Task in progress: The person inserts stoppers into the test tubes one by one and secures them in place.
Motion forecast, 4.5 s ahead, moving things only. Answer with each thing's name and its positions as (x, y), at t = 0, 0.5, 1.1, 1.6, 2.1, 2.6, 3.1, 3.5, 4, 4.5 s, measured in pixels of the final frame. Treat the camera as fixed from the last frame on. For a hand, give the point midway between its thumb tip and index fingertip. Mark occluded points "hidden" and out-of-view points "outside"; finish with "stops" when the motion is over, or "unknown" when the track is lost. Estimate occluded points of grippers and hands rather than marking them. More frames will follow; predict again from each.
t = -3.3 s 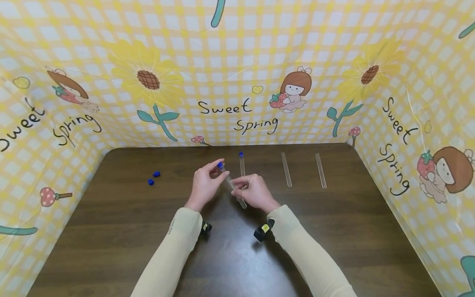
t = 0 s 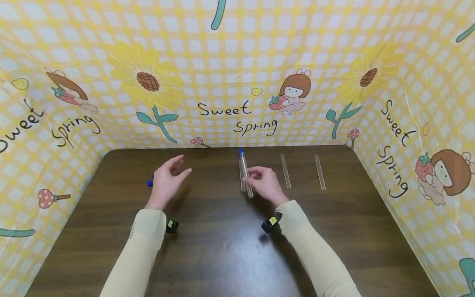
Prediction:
blue stopper: (241, 152) (247, 150) (251, 148) (252, 149) (252, 150) (253, 152) (252, 154) stops
blue stopper: (153, 177) (153, 177) (153, 177) (153, 177) (156, 176) (156, 178) (161, 177) (161, 176) (165, 173) (174, 170)
left hand: (181, 161) (170, 162) (153, 158) (151, 170) (150, 176) (151, 177) (154, 176) (156, 175) (159, 172) (168, 169)

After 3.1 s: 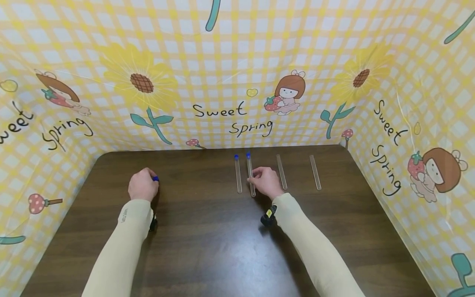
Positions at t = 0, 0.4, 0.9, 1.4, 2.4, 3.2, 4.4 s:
blue stopper: (156, 179) (156, 178) (160, 175) (169, 172) (183, 176) (187, 178) (192, 178)
left hand: (149, 178) (151, 177) (154, 174) (163, 171) (178, 176) (182, 177) (187, 178)
right hand: (242, 176) (242, 176) (241, 176) (240, 175) (241, 174) (247, 169) (263, 165)

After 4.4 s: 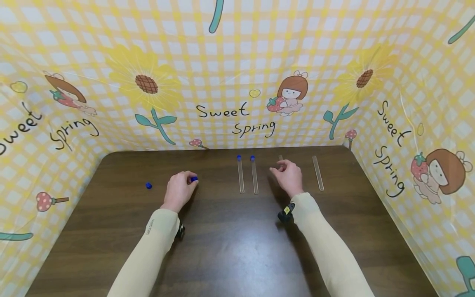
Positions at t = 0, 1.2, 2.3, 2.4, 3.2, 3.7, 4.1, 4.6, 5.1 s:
blue stopper: (194, 178) (195, 178) (197, 177) (197, 177) (199, 177) (201, 177) (202, 174) (205, 172) (207, 171)
clear test tube: (283, 170) (284, 172) (285, 170) (285, 170) (282, 167) (279, 166) (275, 167) (270, 168) (264, 169)
left hand: (191, 178) (191, 176) (193, 177) (194, 176) (195, 176) (197, 175) (198, 173) (201, 172) (203, 170)
right hand: (266, 166) (274, 173) (276, 171) (276, 170) (272, 168) (269, 166) (265, 165) (260, 165) (255, 168)

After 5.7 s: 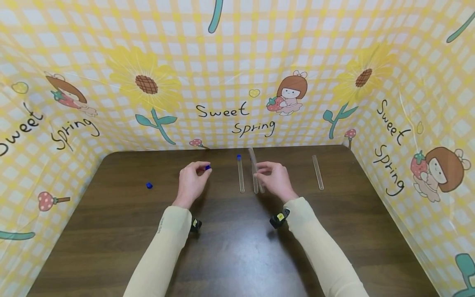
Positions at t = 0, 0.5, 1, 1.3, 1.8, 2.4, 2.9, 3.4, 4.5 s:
blue stopper: (208, 167) (210, 166) (212, 164) (213, 163) (214, 161) (218, 164) (220, 167) stops
clear test tube: (257, 171) (251, 173) (246, 178) (244, 181) (240, 187) (236, 191) stops
left hand: (204, 166) (206, 164) (207, 163) (208, 161) (209, 160) (211, 161) (212, 162) (213, 163) (215, 165)
right hand: (247, 170) (242, 173) (237, 178) (236, 181) (231, 187) (227, 191) stops

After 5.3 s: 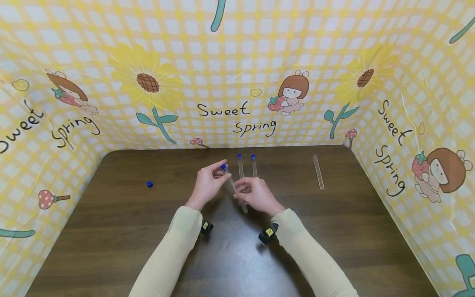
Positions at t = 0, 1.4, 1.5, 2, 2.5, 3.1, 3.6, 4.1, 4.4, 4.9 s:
blue stopper: (223, 167) (227, 163) (227, 164) (227, 164) (227, 163) (225, 166) (229, 161) (236, 158) (240, 157) (247, 155)
clear test tube: (235, 191) (237, 187) (237, 187) (237, 187) (238, 186) (237, 189) (239, 185) (244, 183) (247, 181) (252, 179)
right hand: (227, 190) (228, 186) (228, 186) (228, 186) (228, 186) (227, 188) (230, 185) (234, 183) (237, 180) (243, 178)

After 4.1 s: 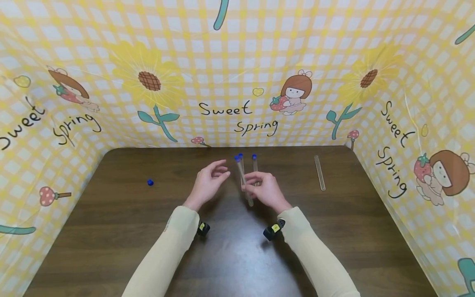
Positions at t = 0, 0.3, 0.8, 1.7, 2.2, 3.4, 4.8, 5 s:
blue stopper: (237, 158) (242, 156) (248, 155) (260, 153) (265, 150) (269, 152) (268, 155) (268, 156)
clear test tube: (245, 182) (248, 180) (253, 179) (263, 175) (268, 173) stops
left hand: (221, 166) (218, 166) (214, 168) (199, 168) (187, 167) (146, 162) (147, 179) (147, 179)
right hand: (235, 182) (238, 180) (244, 178) (254, 174) (259, 172) (262, 171) stops

